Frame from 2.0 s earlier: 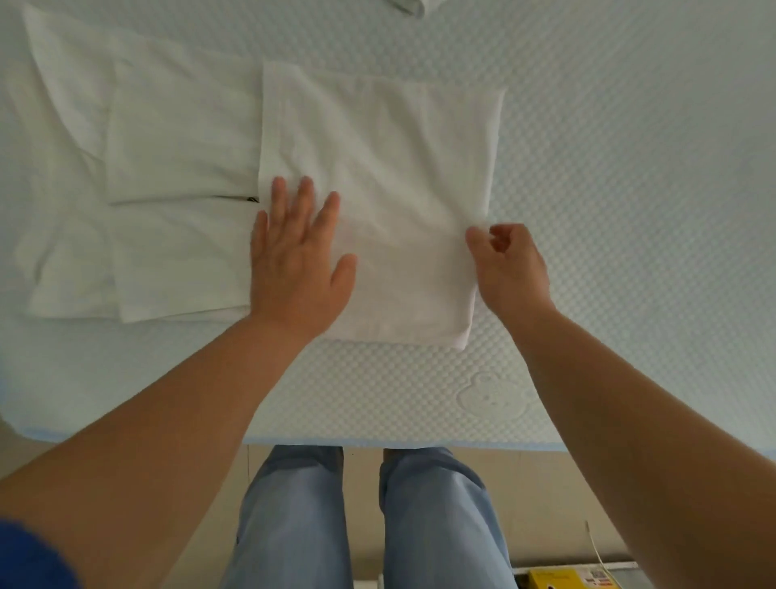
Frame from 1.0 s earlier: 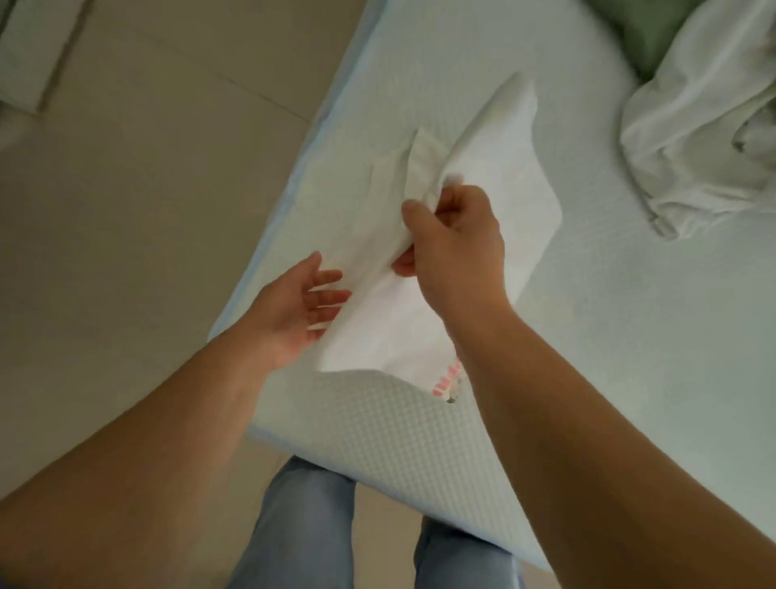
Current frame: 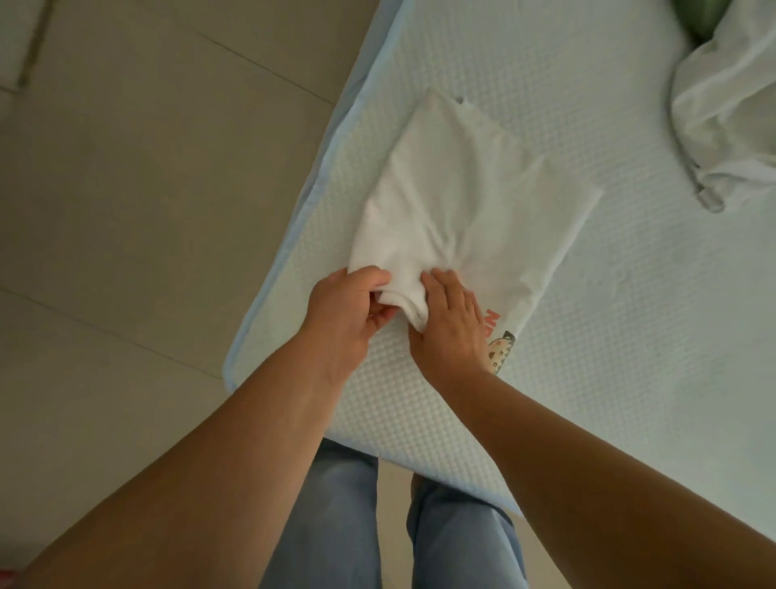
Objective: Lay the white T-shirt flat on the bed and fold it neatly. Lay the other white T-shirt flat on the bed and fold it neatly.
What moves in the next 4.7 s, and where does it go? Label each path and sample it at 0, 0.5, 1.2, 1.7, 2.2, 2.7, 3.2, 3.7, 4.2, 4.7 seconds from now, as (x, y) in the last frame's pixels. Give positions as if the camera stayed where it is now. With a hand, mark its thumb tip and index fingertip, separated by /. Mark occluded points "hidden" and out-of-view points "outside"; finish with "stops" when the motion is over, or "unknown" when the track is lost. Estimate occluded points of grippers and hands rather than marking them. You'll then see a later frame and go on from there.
white T-shirt with red lettering: (467, 219) (701, 265) (476, 284) (522, 263) (563, 22) (573, 14) (590, 40) stops
white T-shirt with cartoon girl print: (731, 109) (731, 109) (731, 109) (731, 109) (731, 109) (731, 109) outside outside outside outside
left hand: (389, 276)/(390, 266) (306, 195)/(324, 206) (369, 272)/(366, 285) (414, 275)/(412, 246) (456, 33)/(443, 35) (434, 92)/(406, 62) (544, 201)/(551, 137) outside outside unknown
right hand: (412, 317)/(426, 267) outside/(704, 206) (551, 277)/(549, 281) (575, 274)/(577, 268) (611, 95)/(609, 107) (602, 166)/(618, 157) (695, 190)/(728, 160) outside outside outside

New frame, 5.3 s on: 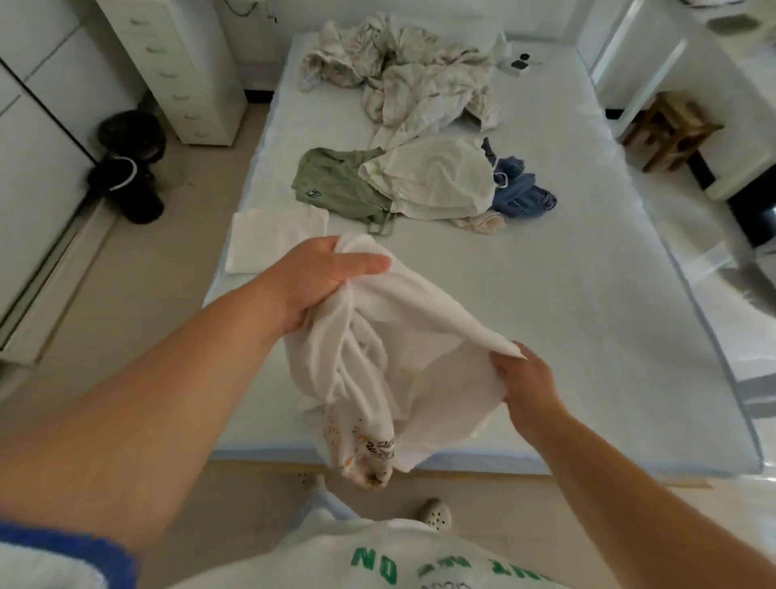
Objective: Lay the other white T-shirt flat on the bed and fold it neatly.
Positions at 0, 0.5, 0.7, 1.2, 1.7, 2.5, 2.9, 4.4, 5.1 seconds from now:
white T-shirt with cartoon girl print: (394, 358) (461, 366) (459, 339) (465, 292) (507, 260) (562, 291) (558, 252) outside outside
left hand: (395, 268)/(390, 259) (375, 280)/(385, 247) (367, 248)/(380, 211) (362, 185)/(373, 196) (428, 147)/(406, 164) (421, 254)/(405, 258) (427, 157)/(403, 170) outside (703, 149)/(660, 160)
right hand: (488, 356)/(482, 350) (580, 318)/(563, 276) (589, 301)/(572, 264) (577, 208)/(572, 209) (647, 179)/(669, 173) (690, 213)/(692, 216) (726, 137)/(738, 132) outside outside

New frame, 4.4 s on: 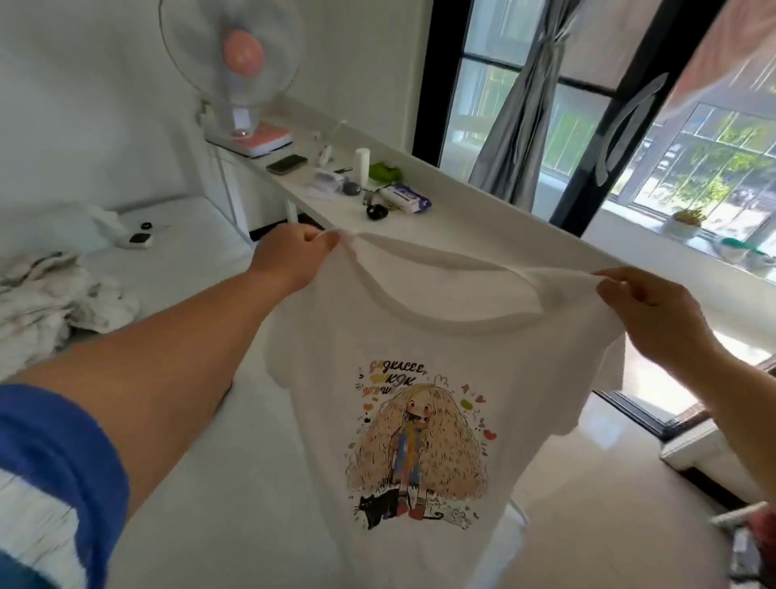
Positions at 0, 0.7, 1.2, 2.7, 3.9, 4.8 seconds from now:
white T-shirt with cartoon girl print: (430, 419) (345, 485) outside outside outside outside
left hand: (337, 227)/(320, 261) (192, 415)/(161, 444) outside outside outside outside
right hand: (598, 281)/(583, 281) outside outside outside outside outside

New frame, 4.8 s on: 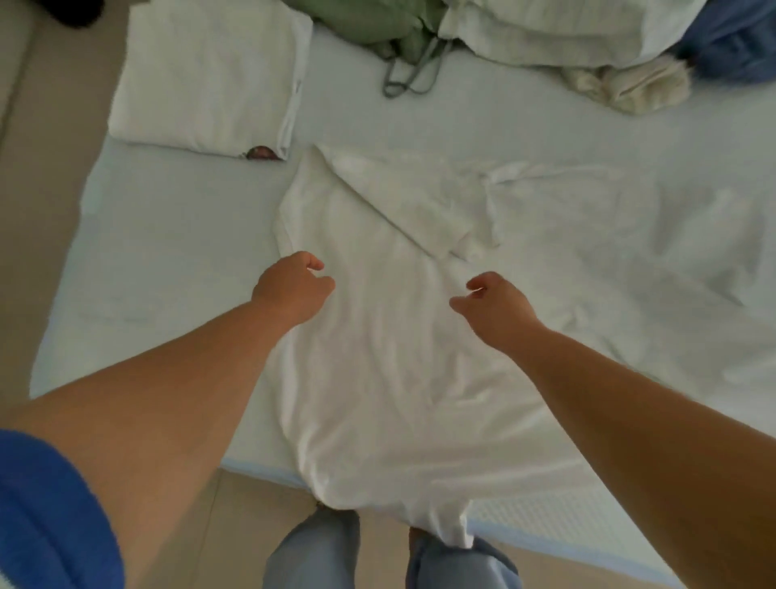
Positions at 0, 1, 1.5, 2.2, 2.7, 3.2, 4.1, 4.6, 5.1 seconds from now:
white T-shirt with cartoon girl print: (509, 316) (469, 260) (488, 282) (488, 282) (578, 331) (593, 330) (646, 292) (596, 335) (564, 384)
left hand: (330, 274)/(320, 261) (359, 109)/(351, 99) (381, 191)/(387, 183) (512, 334)/(516, 322) (764, 328)/(751, 327) (745, 324)/(726, 305) outside (582, 509)/(570, 464) (503, 517)/(494, 496)
right hand: (450, 293)/(464, 280) (467, 35)/(456, 26) (456, 219)/(465, 195) (704, 441)/(744, 439) outside outside outside outside outside

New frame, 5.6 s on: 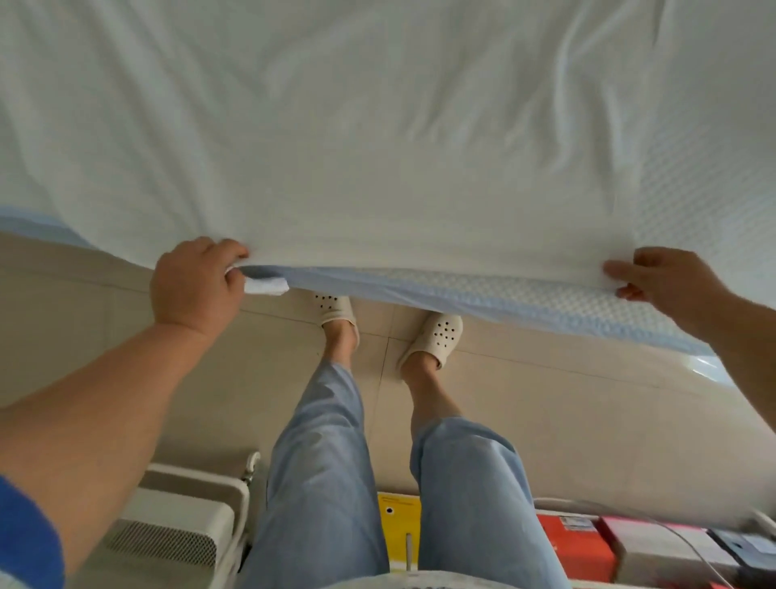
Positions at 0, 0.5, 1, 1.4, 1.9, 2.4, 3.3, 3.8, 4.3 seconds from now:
white T-shirt with cartoon girl print: (327, 103) (293, 20) (302, 4) outside outside (343, 32) (338, 37) (336, 31) (345, 13)
left hand: (227, 268)/(233, 254) (265, 229)/(268, 206) (388, 39)/outside (428, 34)/outside (435, 5)/outside outside outside outside outside
right hand: (602, 264)/(609, 272) (604, 249)/(620, 241) (600, 16)/(624, 5) outside (671, 2)/outside outside outside outside outside

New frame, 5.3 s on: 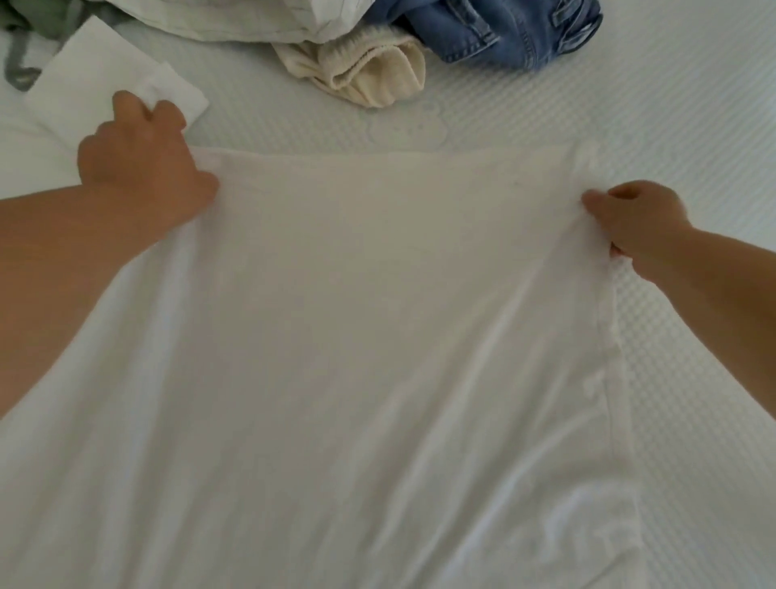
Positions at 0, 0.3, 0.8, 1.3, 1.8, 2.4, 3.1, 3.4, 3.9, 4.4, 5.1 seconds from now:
white T-shirt with cartoon girl print: (291, 376) (256, 372) (324, 347) (339, 418) (325, 484) (324, 582) outside (263, 557) (273, 447) (319, 377) (317, 385)
left hand: (212, 177)/(162, 122) (413, 349)/(407, 286) (455, 401)/(440, 324) (465, 517)/(461, 438) outside/(426, 571) outside outside outside (131, 551)/(146, 514) (167, 415)/(178, 400) (319, 581)/(319, 545)
right hand: (580, 193)/(589, 208) (581, 273)/(586, 292) (626, 363)/(631, 374) outside/(606, 559) outside outside outside outside (670, 514)/(649, 498) (633, 404)/(619, 388) (631, 508)/(648, 507)

